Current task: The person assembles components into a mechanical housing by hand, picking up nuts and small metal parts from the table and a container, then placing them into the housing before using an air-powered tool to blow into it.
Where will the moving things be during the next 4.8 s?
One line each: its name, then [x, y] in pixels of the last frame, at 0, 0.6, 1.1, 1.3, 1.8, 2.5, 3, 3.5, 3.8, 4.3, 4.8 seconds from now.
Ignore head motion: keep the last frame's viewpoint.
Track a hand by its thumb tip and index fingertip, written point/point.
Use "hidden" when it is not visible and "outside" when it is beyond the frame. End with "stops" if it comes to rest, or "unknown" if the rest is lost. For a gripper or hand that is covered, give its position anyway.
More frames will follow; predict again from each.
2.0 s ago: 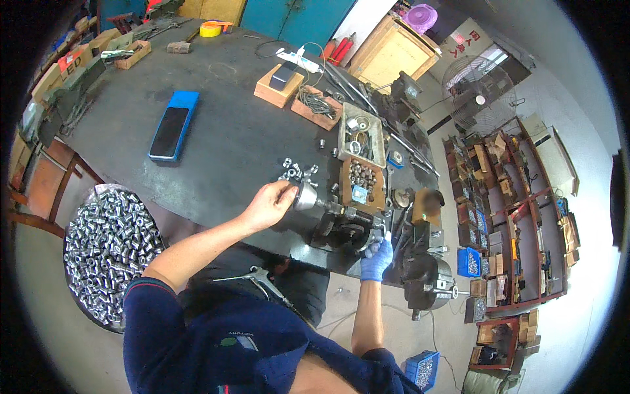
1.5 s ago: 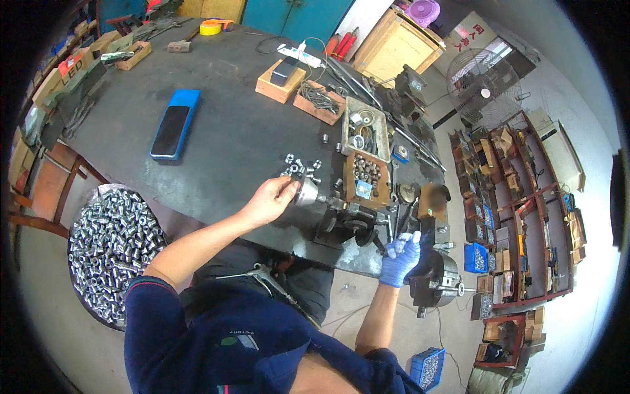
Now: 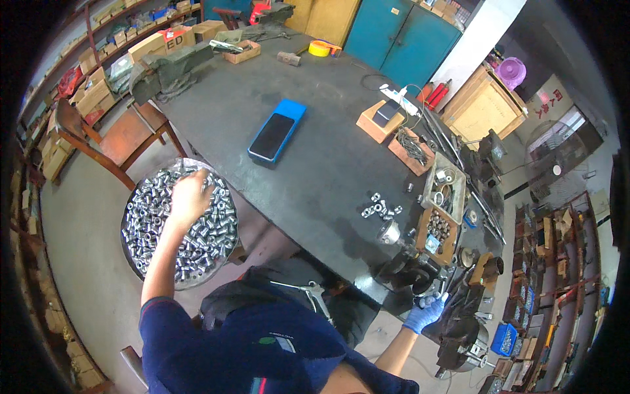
small steel threaded fitting: [409, 187] [409, 187] [409, 187] [409, 187] [411, 185] [396, 176] [375, 219] [381, 227] stops
metal hand crank: [425, 297] [427, 297] [427, 297] [425, 296] [426, 298] [425, 296] [430, 299] [429, 300] [448, 277] [452, 278] [439, 271]
left hand: [208, 189]/[206, 175] [261, 160]/[268, 136] [325, 177]/[330, 164] [371, 182]/[370, 175] [410, 187]/[405, 183] [396, 186]/[396, 183] [371, 216]/[373, 217] [375, 230]/[382, 224] [380, 225]/[383, 225] stops
right hand: [449, 296]/[438, 296] [449, 296]/[437, 297] [446, 298]/[435, 298] [445, 300]/[436, 297] [442, 305]/[435, 299] [445, 302]/[437, 298] [450, 301]/[439, 298] [466, 301]/[450, 300] [485, 274]/[473, 273] [485, 273]/[474, 271] [452, 262]/[444, 265]

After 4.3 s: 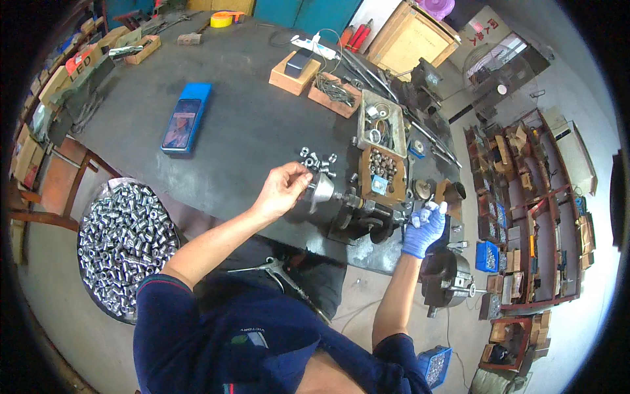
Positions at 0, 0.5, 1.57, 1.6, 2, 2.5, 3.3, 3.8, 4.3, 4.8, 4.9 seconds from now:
air blow gun: [274, 268] [274, 268] [274, 268] [274, 268] [274, 268] [274, 268] [283, 265] [321, 282] [342, 247] [330, 262] [328, 264]
small steel threaded fitting: [311, 185] [311, 183] [313, 180] [312, 181] [311, 183] [309, 183] [261, 222] [260, 243] [257, 249] [262, 251] [262, 255]
metal hand crank: [411, 218] [397, 211] [393, 224] [392, 228] [391, 248] [403, 208] [392, 231] stops
left hand: [312, 176]/[311, 179] [312, 180]/[311, 180] [312, 172]/[305, 179] [312, 172]/[305, 179] [311, 173]/[303, 179] [309, 169]/[305, 175] [251, 221]/[261, 212] [251, 235]/[258, 239] [256, 255]/[253, 246] [258, 244]/[259, 251] [259, 245]/[261, 253]
right hand: [446, 205]/[434, 206] [408, 199]/[400, 204] [404, 219]/[398, 220] [405, 220]/[399, 222] [424, 240]/[413, 244] [425, 191]/[417, 198] [286, 279]/[287, 277] [311, 294]/[313, 289] [329, 261]/[334, 253] [327, 274]/[336, 263] [325, 278]/[337, 270]

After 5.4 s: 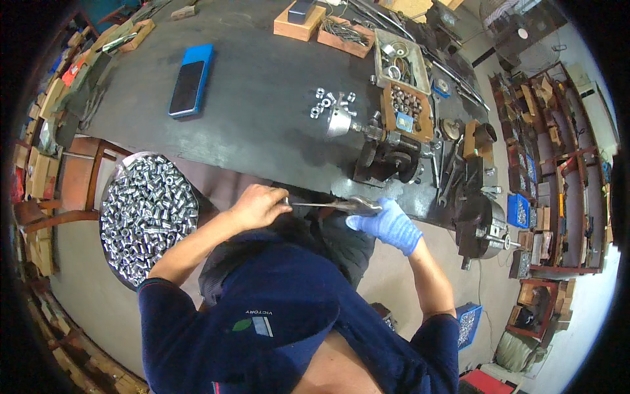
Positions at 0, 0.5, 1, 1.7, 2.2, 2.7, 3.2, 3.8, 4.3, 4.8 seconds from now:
air blow gun: [356, 206] [365, 216] [342, 184] [223, 180] [254, 180] [263, 186] [265, 186] [262, 189] [298, 220] [297, 218]
small steel threaded fitting: [286, 201] [285, 141] [282, 146] [282, 146] [282, 146] [282, 146] [282, 146] [282, 146] [295, 135] [313, 122]
metal hand crank: [420, 168] [420, 168] [420, 168] [420, 168] [429, 171] [429, 175] [444, 160] [426, 150] stops
left hand: [288, 208]/[284, 197] [286, 147]/[287, 135] [270, 182]/[266, 167] [246, 185]/[241, 159] [275, 193]/[279, 183] [279, 196]/[281, 190] [280, 195]/[281, 190] [282, 201]/[268, 185] [286, 157]/[280, 145] [311, 126]/[316, 120]
right hand: [350, 220]/[360, 218] [353, 232]/[352, 219] [328, 207]/[327, 196] [375, 226]/[375, 214] [445, 170]/[434, 168] [440, 165]/[429, 162] [476, 145]/[464, 143] [284, 239]/[281, 195] [322, 239]/[320, 227] [433, 189]/[423, 188]

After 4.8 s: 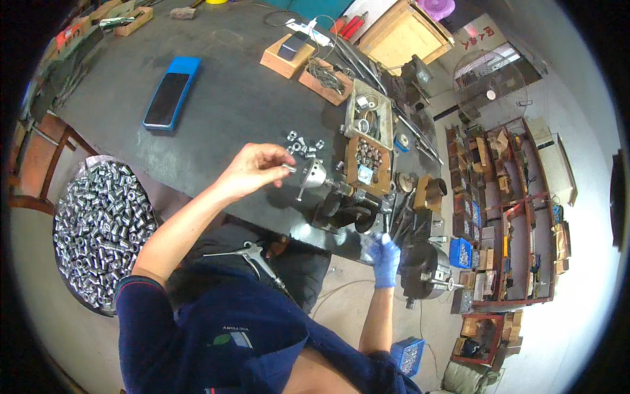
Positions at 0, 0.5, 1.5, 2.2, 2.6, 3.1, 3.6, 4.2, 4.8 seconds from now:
small steel threaded fitting: [289, 168] [303, 170] [303, 169] [301, 169] [137, 194] hidden hidden hidden hidden
small steel threaded fitting: [340, 165] [340, 165] [340, 165] [340, 165] [340, 165] [340, 165] [340, 165] [325, 166] [302, 168]
metal hand crank: [385, 206] [383, 212] [385, 194] [383, 206] [398, 228] [378, 229] [384, 229] [381, 229] [377, 233]
left hand: [286, 171]/[291, 166] [301, 172]/[306, 165] [301, 172]/[305, 167] [296, 164]/[295, 162] [141, 196]/[139, 192] [88, 211]/[81, 201] [326, 163]/[326, 158] [334, 173]/[335, 167] [298, 168]/[303, 165]
right hand: [384, 237]/[375, 236] [396, 207]/[386, 200] [399, 180]/[393, 181] [390, 195]/[384, 195] [422, 227]/[411, 221] [393, 227]/[381, 223] [390, 233]/[380, 228] [391, 232]/[380, 227] [397, 228]/[384, 226]

